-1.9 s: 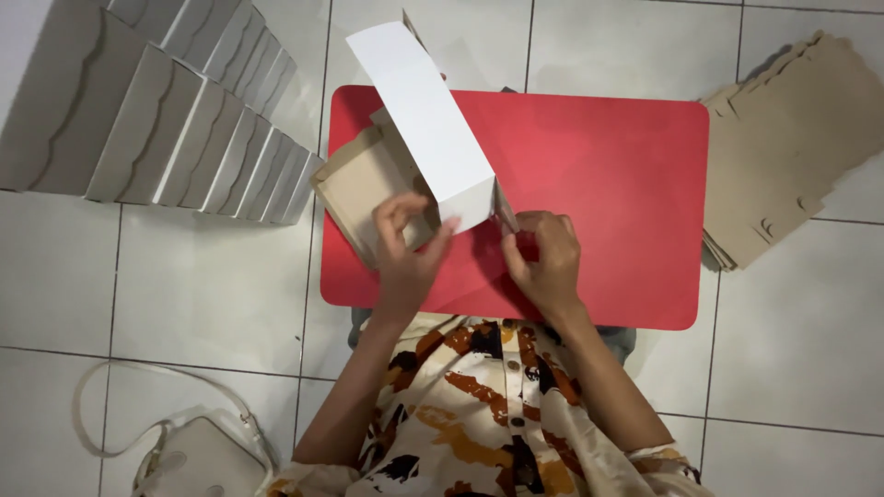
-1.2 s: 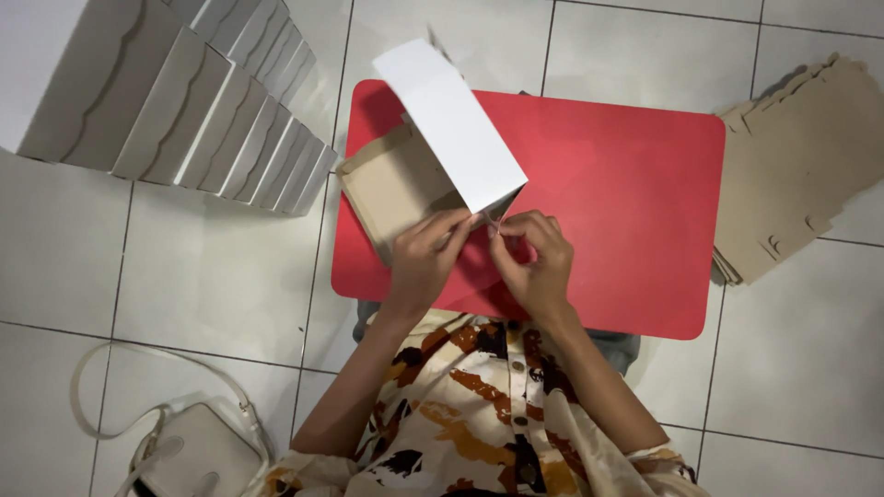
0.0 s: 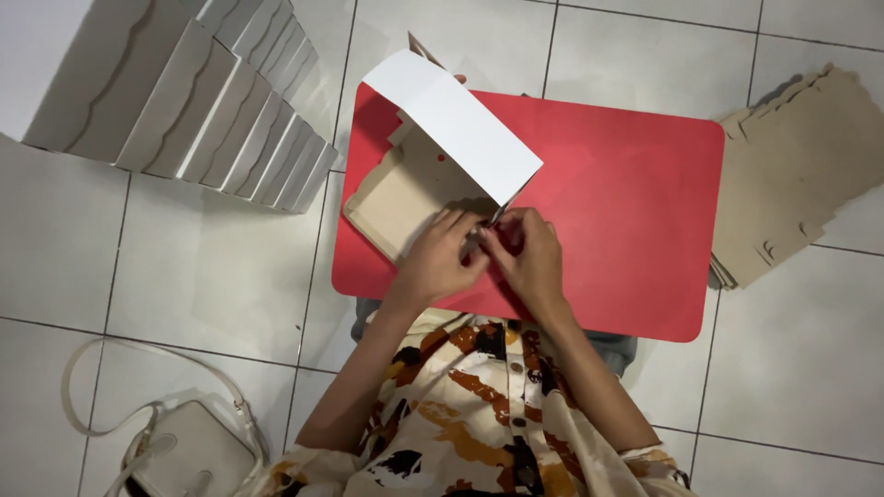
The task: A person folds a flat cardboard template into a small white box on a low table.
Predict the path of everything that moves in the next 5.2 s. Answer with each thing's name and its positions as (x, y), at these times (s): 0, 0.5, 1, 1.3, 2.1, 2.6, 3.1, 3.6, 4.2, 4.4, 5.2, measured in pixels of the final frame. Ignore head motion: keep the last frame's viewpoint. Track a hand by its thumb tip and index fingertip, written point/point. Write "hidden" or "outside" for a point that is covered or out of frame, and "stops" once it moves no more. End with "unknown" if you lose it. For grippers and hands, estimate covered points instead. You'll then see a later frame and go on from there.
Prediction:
white cardboard box: (437, 159) (436, 162) (434, 162) (435, 161) (438, 153) (440, 157) (517, 161) (535, 203) (509, 208) (501, 203) (507, 198)
left hand: (481, 254)/(481, 226) (482, 220)/(478, 215) (477, 221)/(469, 221) (485, 220)/(476, 221) (482, 218)/(479, 214) (488, 238)/(474, 239) (521, 225)/(543, 217) (510, 274)/(530, 267) (562, 234)/(566, 199) (547, 282)/(556, 259) (516, 163)/(515, 166)
right hand: (481, 234)/(505, 220) (506, 224)/(509, 222) (497, 227)/(500, 226) (501, 225)/(502, 223) (491, 229)/(490, 221) (508, 232)/(510, 222) (637, 201)/(613, 146) (584, 215)/(601, 192) (575, 217)/(579, 172) (562, 268)/(561, 180) (551, 261)/(562, 195)

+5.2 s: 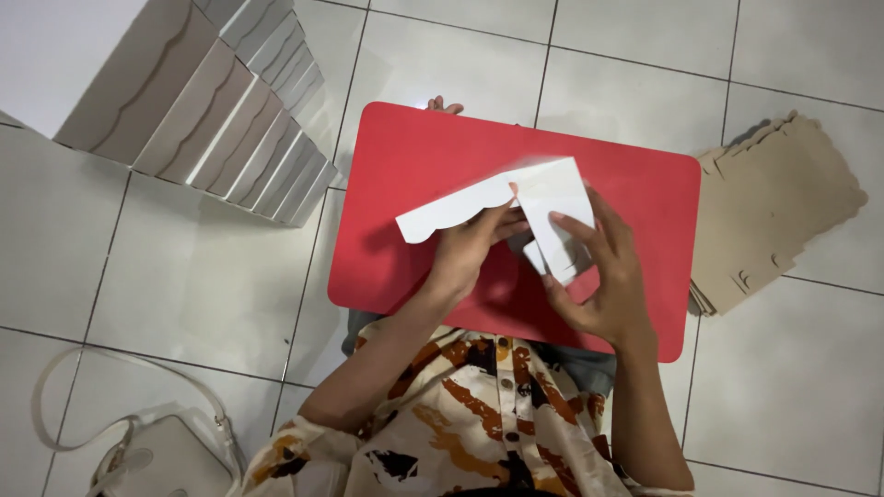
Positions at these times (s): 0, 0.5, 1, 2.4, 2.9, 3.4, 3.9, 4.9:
white cardboard box: (504, 214) (502, 208) (488, 206) (484, 206) (490, 208) (485, 215) (471, 221) (487, 205)
left hand: (515, 181)/(512, 185) (548, 210)/(530, 186) (546, 236)/(516, 185) (523, 247)/(506, 208) (538, 252)/(521, 212) (537, 276)/(515, 235) (526, 239)/(525, 248) (520, 235)/(508, 209)
right hand: (544, 274)/(556, 213) (554, 237)/(586, 219) (571, 233)/(575, 236) (558, 230)/(563, 226) (537, 234)/(560, 205) (527, 237)/(555, 205) (531, 249)/(547, 220) (553, 226)/(554, 232)

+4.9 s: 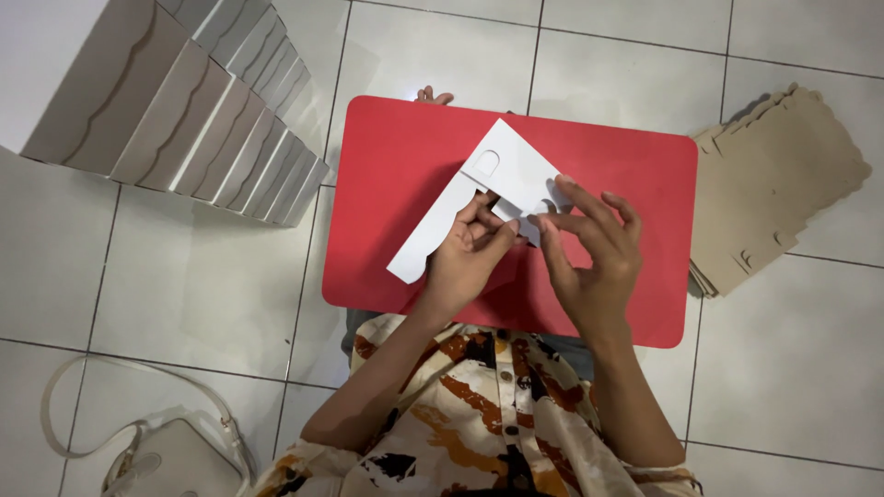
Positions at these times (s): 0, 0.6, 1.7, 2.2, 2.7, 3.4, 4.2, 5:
white cardboard box: (477, 197) (482, 200) (485, 196) (521, 194) (504, 211) (519, 235) (516, 241) (539, 235)
left hand: (512, 226)/(499, 200) (517, 232)/(503, 201) (565, 280)/(529, 167) (510, 129)/(494, 50) (528, 266)/(510, 143) (513, 266)/(514, 139) (506, 255)/(520, 135) (533, 250)/(516, 140)
right hand: (544, 216)/(545, 223) (540, 224)/(543, 233) (561, 219)/(580, 193) (577, 219)/(601, 184) (474, 291)/(542, 200) (493, 322)/(540, 235) (497, 329)/(533, 241) (514, 341)/(575, 221)

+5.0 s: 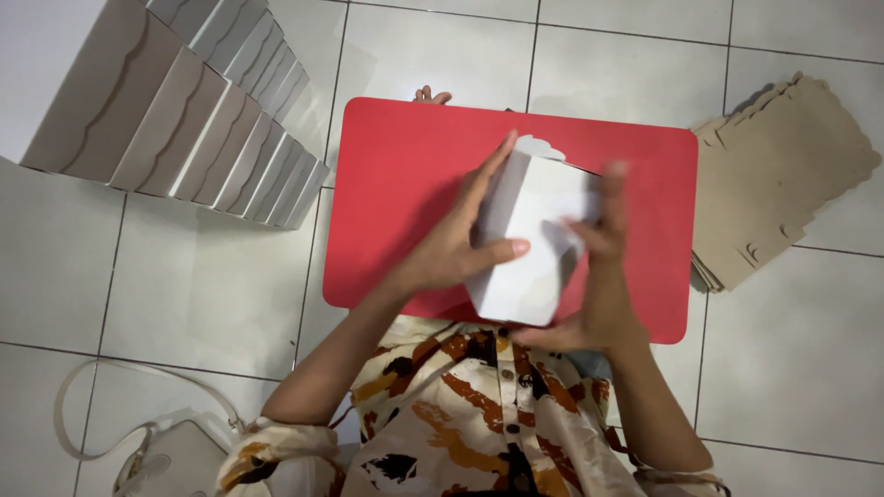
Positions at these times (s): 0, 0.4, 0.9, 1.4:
white cardboard box: (532, 232) (554, 234) (489, 221) (475, 212)
left hand: (527, 246)/(508, 136) (546, 306)/(527, 160) (517, 303)/(534, 189) (481, 255)/(421, 179)
right hand: (510, 338)/(566, 217) (619, 272)/(592, 243) (581, 280)/(569, 194) (525, 224)/(534, 182)

